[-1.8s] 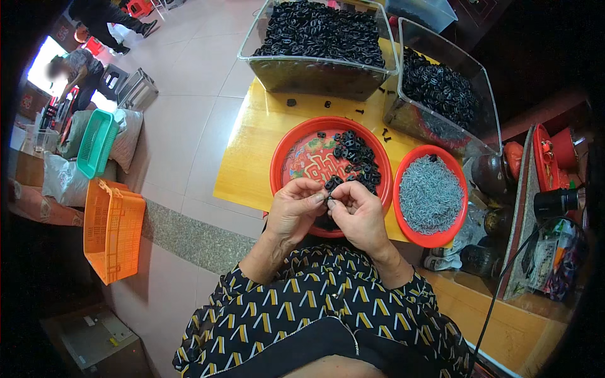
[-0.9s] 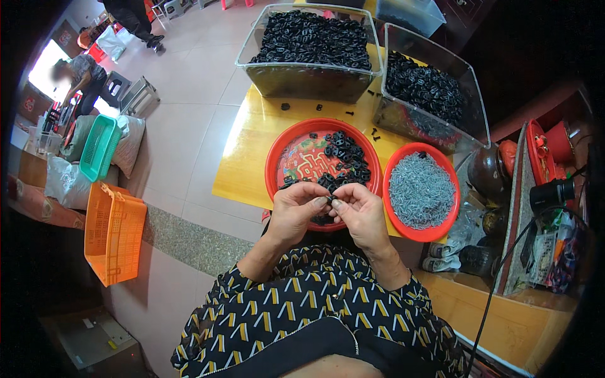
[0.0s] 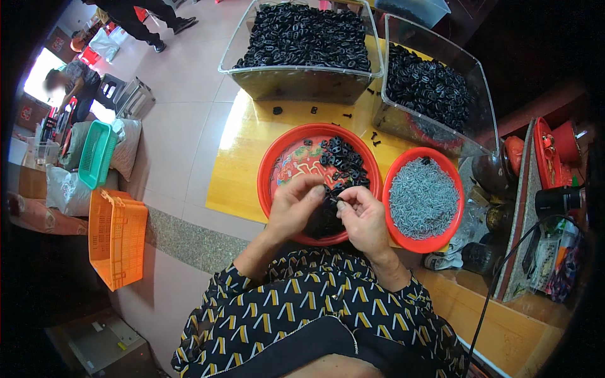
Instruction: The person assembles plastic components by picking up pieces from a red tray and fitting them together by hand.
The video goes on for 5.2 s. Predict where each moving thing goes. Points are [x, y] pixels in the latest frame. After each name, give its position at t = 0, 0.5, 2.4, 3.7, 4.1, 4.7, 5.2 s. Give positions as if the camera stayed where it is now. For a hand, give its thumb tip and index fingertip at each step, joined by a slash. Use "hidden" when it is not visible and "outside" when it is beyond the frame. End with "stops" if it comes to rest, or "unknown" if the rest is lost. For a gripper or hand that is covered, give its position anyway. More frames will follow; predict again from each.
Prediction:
black plastic clip piece: [337, 199] [346, 198] [322, 199] [318, 207] [317, 202] [360, 149] hidden
left hand: [323, 190]/[323, 185] [322, 167]/[326, 153] [307, 210]/[310, 192] [311, 211]/[317, 197] [315, 206]/[320, 194] [301, 207]/[302, 188] [272, 189]/[271, 179]
right hand: [339, 204]/[340, 199] [346, 205]/[346, 199] [325, 204]/[325, 198] [321, 206]/[321, 201] [319, 202]/[320, 200] [370, 150]/[366, 148] [322, 165]/[313, 158]

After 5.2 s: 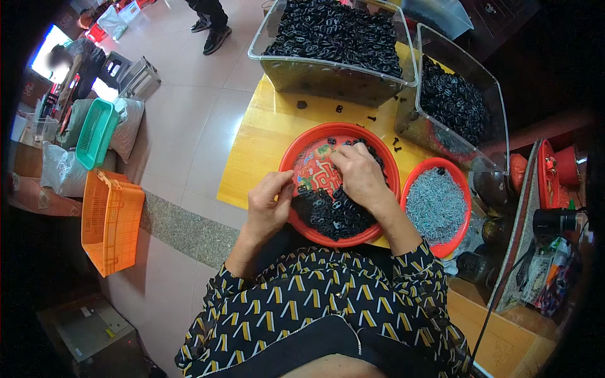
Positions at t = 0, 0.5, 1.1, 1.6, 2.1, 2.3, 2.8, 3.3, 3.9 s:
black plastic clip piece: hidden hidden [375, 168] [369, 185] [352, 190] [348, 191] [342, 195] [342, 197] [367, 188]
left hand: [292, 186]/[293, 176] [298, 187]/[298, 175] [322, 182]/[327, 173] [346, 177]/[342, 172] [329, 184]/[333, 181] [328, 184]/[330, 181] [331, 193]/[332, 190] [335, 197]/[337, 198] [333, 181]/[334, 175]
right hand: [343, 166]/[335, 157] [335, 166]/[332, 157] [382, 170]/[381, 164] [375, 188]/[375, 183] [358, 188]/[355, 185] [352, 192]/[350, 188] [346, 199]/[345, 194] [344, 201]/[345, 201] [370, 190]/[370, 187]

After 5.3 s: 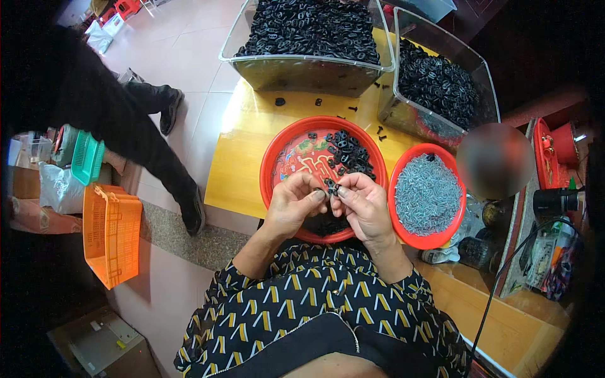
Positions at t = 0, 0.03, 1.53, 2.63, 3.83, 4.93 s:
right hand: [344, 188]/[341, 183] [343, 189]/[340, 184] [332, 198]/[332, 194] [340, 190]/[338, 186] [331, 197]/[329, 195] [339, 190]/[333, 187]

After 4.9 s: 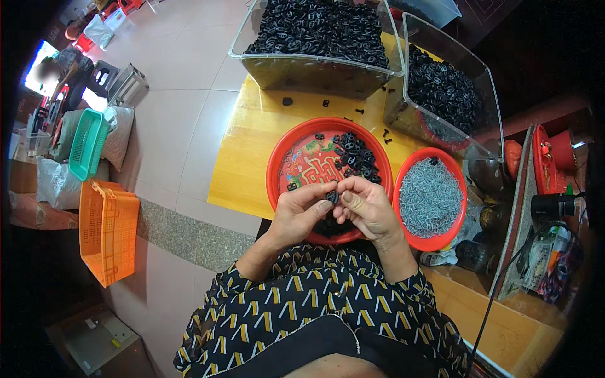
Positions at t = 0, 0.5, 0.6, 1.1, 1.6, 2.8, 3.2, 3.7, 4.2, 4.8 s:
left hand: [329, 204]/[334, 185] [369, 348]/[363, 352] outside outside outside [284, 174]/[288, 164] [291, 165]/[292, 156] [287, 167]/[290, 155] [311, 165]/[315, 160] [301, 185]/[304, 182]
right hand: [346, 192]/[339, 189] [456, 118]/[446, 111] [415, 143]/[408, 136] [320, 199]/[316, 189] [323, 191]/[315, 183] [347, 205]/[349, 199] [347, 209]/[348, 203] stops

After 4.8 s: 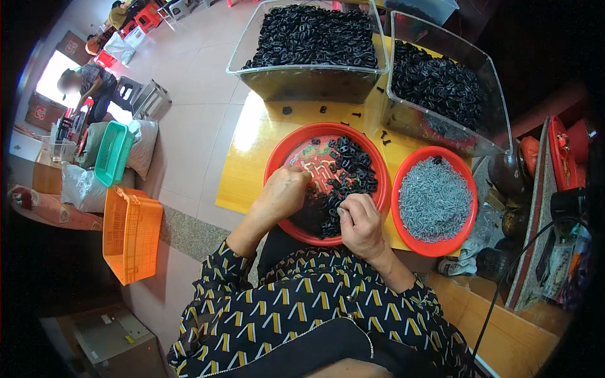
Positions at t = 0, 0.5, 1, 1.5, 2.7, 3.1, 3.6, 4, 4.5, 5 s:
black plastic clip piece: hidden [348, 198] [328, 199] [331, 197] [329, 208] [329, 209] [336, 211] [351, 200] [341, 200] [335, 207]
small black plastic insert: hidden hidden hidden hidden hidden hidden hidden hidden [335, 203] [321, 208]
left hand: [302, 188]/[304, 185] [304, 186]/[312, 179] [317, 200]/[319, 196] [319, 204]/[321, 199] [319, 209]/[319, 200] [321, 211]/[321, 201] [333, 213]/[335, 204] [333, 184]/[337, 177] [330, 209]/[332, 203] [319, 215]/[324, 200]
right hand: [345, 212]/[347, 205] [348, 200]/[348, 198] [334, 197]/[332, 195] [337, 197]/[337, 196] [332, 213]/[332, 205] [332, 214]/[332, 208] [339, 213]/[337, 209] [355, 203]/[354, 197] [346, 202]/[344, 195] [341, 208]/[339, 202]

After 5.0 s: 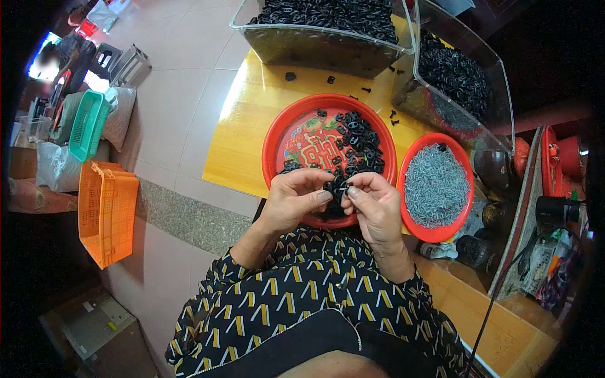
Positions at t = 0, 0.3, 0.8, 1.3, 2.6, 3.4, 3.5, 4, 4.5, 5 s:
left hand: [327, 195]/[332, 178] [326, 196]/[331, 178] [329, 199]/[335, 180] [327, 198]/[334, 180] [330, 190]/[335, 171] [296, 163]/[298, 154] [300, 154]/[303, 146] [312, 144]/[313, 138] [315, 148]/[315, 135] [307, 139]/[309, 137]
right hand: [352, 188]/[350, 182] [347, 190]/[347, 182] [342, 191]/[344, 185] [342, 192]/[339, 183] [340, 182]/[338, 180] [345, 162]/[341, 158] [345, 163]/[341, 157] [347, 174]/[349, 168] [348, 174]/[352, 168] [345, 172]/[343, 168]

